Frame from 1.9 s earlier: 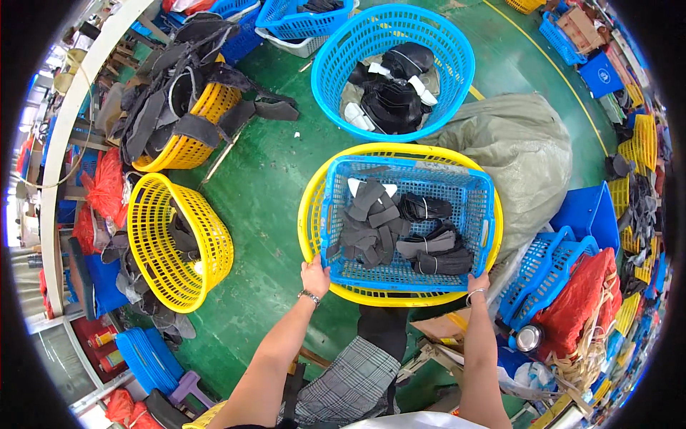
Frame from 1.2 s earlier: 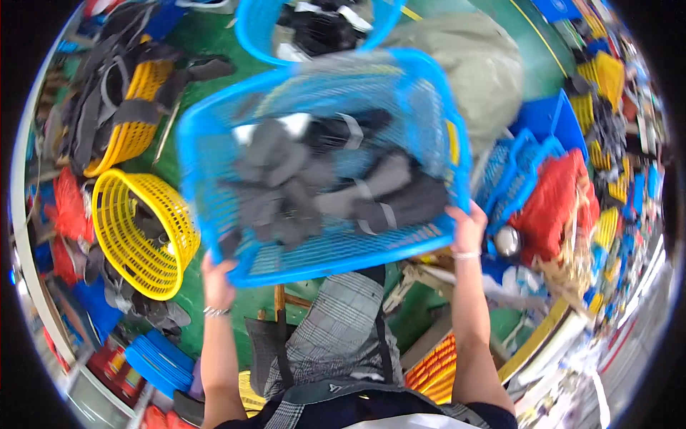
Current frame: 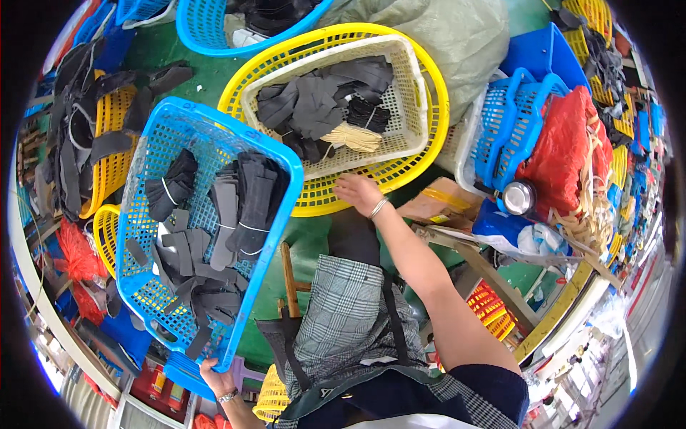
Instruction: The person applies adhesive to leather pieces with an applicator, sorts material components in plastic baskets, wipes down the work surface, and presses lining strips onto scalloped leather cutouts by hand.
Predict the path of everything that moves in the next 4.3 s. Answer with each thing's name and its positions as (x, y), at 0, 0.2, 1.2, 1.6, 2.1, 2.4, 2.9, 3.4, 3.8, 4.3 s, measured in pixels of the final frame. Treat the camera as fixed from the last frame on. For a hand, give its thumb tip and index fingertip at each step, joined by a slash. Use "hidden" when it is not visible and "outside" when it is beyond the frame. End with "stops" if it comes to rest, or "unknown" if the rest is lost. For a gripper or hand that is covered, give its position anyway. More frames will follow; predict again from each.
blue rectangular plastic basket: (204, 231) (231, 219) (333, 129) (317, 125) (328, 116) stops
bundle of black scalloped leather pieces: (171, 186) (171, 186) (171, 186) (171, 186) (362, 72) (301, 166) (266, 224) (295, 206) (293, 202) (294, 193)
bunch of loose gray lining strips: (196, 273) (196, 273) (196, 273) (196, 273) (196, 273) (196, 273) (272, 134) (271, 139) (271, 139) (282, 131)
white rubber band: (168, 191) (168, 191) (168, 191) (168, 191) (365, 74) (312, 168) (276, 224) (307, 205) (303, 198) (304, 189)
left hand: (213, 362)/(205, 340) (215, 352)/(203, 328) (260, 193)/(259, 190) (256, 193)/(253, 193) (278, 190)/(264, 176) (295, 159)/(290, 149) (252, 213)/(248, 202) (285, 194)/(278, 184) (285, 189)/(281, 181) (289, 182)/(283, 173)
right hand: (346, 174)/(340, 175) (356, 171)/(334, 177) (386, 136)/(385, 114) (363, 101)/(375, 77) (361, 95)/(376, 75) (324, 159)/(324, 139) (272, 174)/(279, 132) (263, 87)/(281, 84) (267, 78)/(280, 75) (304, 100)/(322, 79)

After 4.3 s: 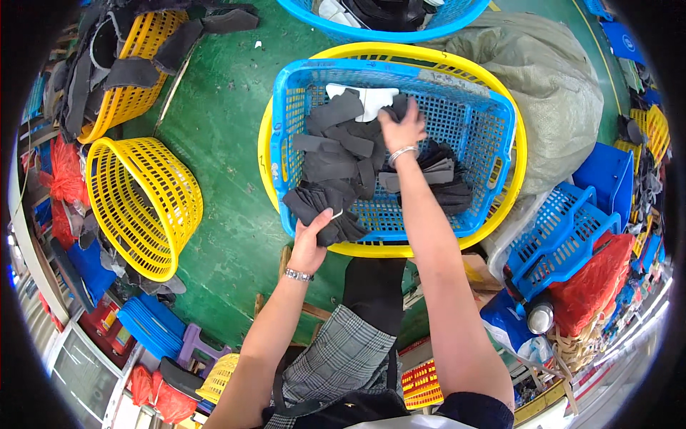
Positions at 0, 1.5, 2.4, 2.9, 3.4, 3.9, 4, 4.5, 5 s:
bundle of black scalloped leather pieces: (323, 212) (326, 181) (312, 296) outside outside outside stops
bunch of loose gray lining strips: (341, 145) (351, 136) (364, 261) outside outside outside stops
gray lining strip: hidden hidden hidden hidden hidden hidden hidden (397, 192) (354, 181)
white rubber band: (337, 214) (340, 183) hidden hidden outside stops
left hand: (329, 211)/(324, 193) (334, 180)/(329, 167) (332, 322)/(331, 261) outside outside outside (429, 423)/(439, 425) (354, 155)/(342, 134) (339, 135)/(337, 124)
right hand: (375, 116)/(404, 101) (346, 143)/(388, 122) (345, 335)/(372, 310) outside outside outside outside (407, 204)/(438, 183) (369, 185)/(374, 182)

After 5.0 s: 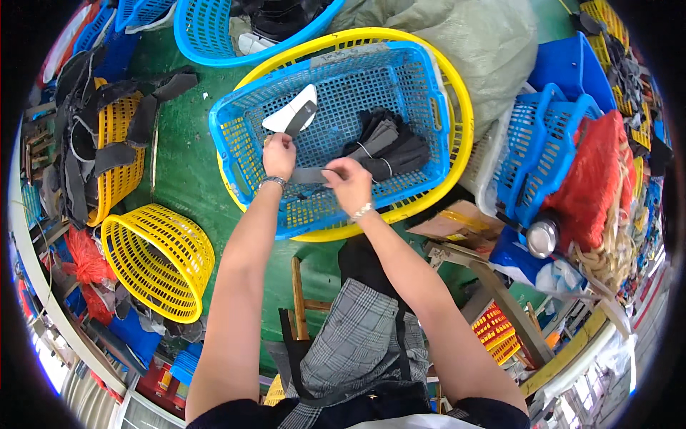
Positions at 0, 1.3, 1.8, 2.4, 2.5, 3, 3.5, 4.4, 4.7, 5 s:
gray lining strip: (311, 175) (407, 262) outside outside stops
gray lining strip: (301, 118) hidden (520, 418) outside stops
left hand: (290, 142)/(285, 134) (323, 142)/(321, 143) (507, 414)/(522, 404) (508, 387)/(518, 381) (446, 326)/(455, 318) (335, 307)/(336, 293) (387, 327)/(388, 315) (381, 311)/(380, 303) (427, 305)/(426, 302) (440, 395)/(435, 391)
right hand: (324, 173)/(326, 169) (423, 269)/(425, 266) outside (350, 389)/(348, 386) (342, 373)/(337, 367) (325, 388)/(310, 381) (390, 388)/(378, 381) (392, 388)/(384, 381) (373, 412)/(368, 403) outside

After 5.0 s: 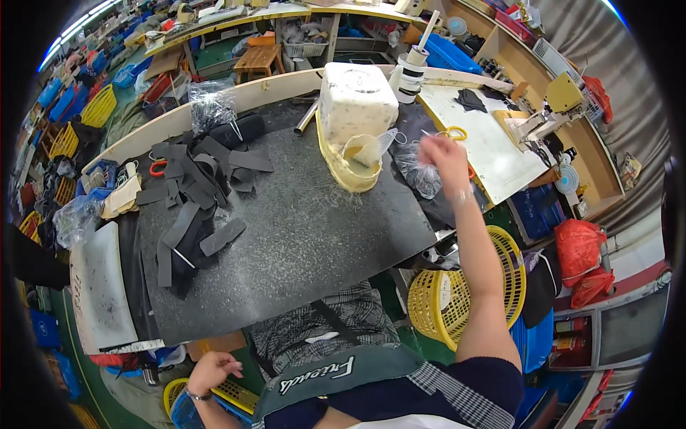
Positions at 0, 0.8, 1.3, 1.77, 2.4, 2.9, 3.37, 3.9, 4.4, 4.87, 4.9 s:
bundle of black scalloped leather pieces: (185, 253) (185, 253) (185, 253) (185, 253) (185, 253) (194, 238) (185, 243) (172, 256) stops
white plastic mallet: hidden (380, 140) (374, 147) (400, 124) (372, 115) stops
white glue dispenser with yellowed tray: (355, 123) (355, 123) (368, 113) (384, 102) (370, 106) stops
white rubber band: (183, 257) (183, 257) (183, 257) (183, 257) (183, 257) (181, 256) (180, 256) (167, 267) (171, 257) stops
left hand: (235, 364)/(238, 368) (282, 242)/(287, 234) (360, 127)/(365, 94) (381, 108)/(388, 80) (290, 173)/(288, 155) (200, 259)/(181, 229) (189, 273)/(163, 234) (177, 283)/(148, 248) (199, 275)/(177, 247) (236, 281)/(228, 259) (234, 288)/(227, 268)
right hand: (421, 145)/(422, 142) (384, 109)/(385, 117) (365, 126)/(373, 131) (395, 103)/(399, 108) (363, 129)/(394, 99) (340, 274)/(350, 215) (286, 186)/(310, 146) (298, 242)/(307, 185) (317, 277)/(327, 212) (268, 170)/(293, 133) (266, 191)/(285, 148)

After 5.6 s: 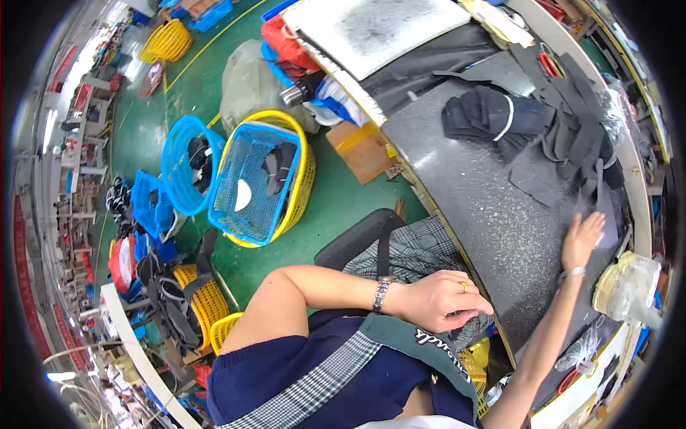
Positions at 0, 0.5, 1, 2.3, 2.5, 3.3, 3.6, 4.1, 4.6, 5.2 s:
bundle of black scalloped leather pieces: (497, 118) (497, 118) (497, 118) (497, 118) (497, 118) (492, 124) (478, 121) (485, 177) (479, 193) (465, 195)
white rubber band: (508, 118) (508, 118) (508, 118) (508, 118) (508, 118) (482, 118) (465, 138) (464, 191) (495, 215) hidden
left hand: (472, 314)/(491, 311) (474, 309)/(492, 318) (476, 281)/(496, 287) (451, 296)/(469, 296) (494, 256)/(514, 236) (479, 141)/(472, 95) (458, 131)/(453, 99) (467, 170)/(467, 150) (476, 184)/(473, 175) (437, 139)/(466, 149)
right hand: (576, 217)/(598, 214) (537, 246)/(579, 240) (500, 289)/(551, 269) (448, 299)/(478, 262) (495, 310)/(508, 284) (517, 287)/(519, 288) (480, 178)/(509, 145) (488, 237)/(500, 235) (523, 251)/(538, 256) (547, 225)/(552, 229)

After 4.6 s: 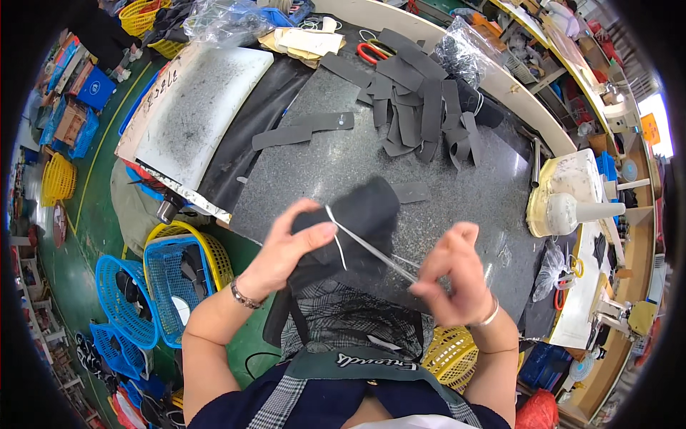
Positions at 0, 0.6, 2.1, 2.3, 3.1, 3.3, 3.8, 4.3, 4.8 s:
bundle of black scalloped leather pieces: (345, 238) (324, 257) (326, 268) (320, 197) (353, 145) stops
gray lining strip: (408, 192) (408, 192) (408, 192) (408, 192) (398, 207) (352, 199) (429, 263) (403, 280) (389, 259)
gray lining strip: (282, 136) (282, 136) (308, 142) (442, 153) stops
white rubber band: (370, 249) hidden (499, 162) stops
single black scalloped leather piece: hidden hidden hidden hidden hidden (342, 175) (386, 251) (395, 251) (394, 244)
left hand: (334, 235)/(333, 222) (267, 230)/(309, 209) (305, 293)/(310, 240) (303, 220)/(304, 170) (344, 173)/(351, 158) (334, 147)/(338, 137) (391, 293)/(397, 236) (375, 274)/(382, 268) (358, 248)/(350, 221)
right hand: (413, 268)/(428, 269) (438, 216)/(445, 216) (337, 122)/(328, 115) (472, 181)/(467, 156) (419, 211)/(420, 204) (378, 203)/(384, 195) (451, 263)/(438, 262) (426, 293)/(423, 289) (411, 266)/(422, 256)

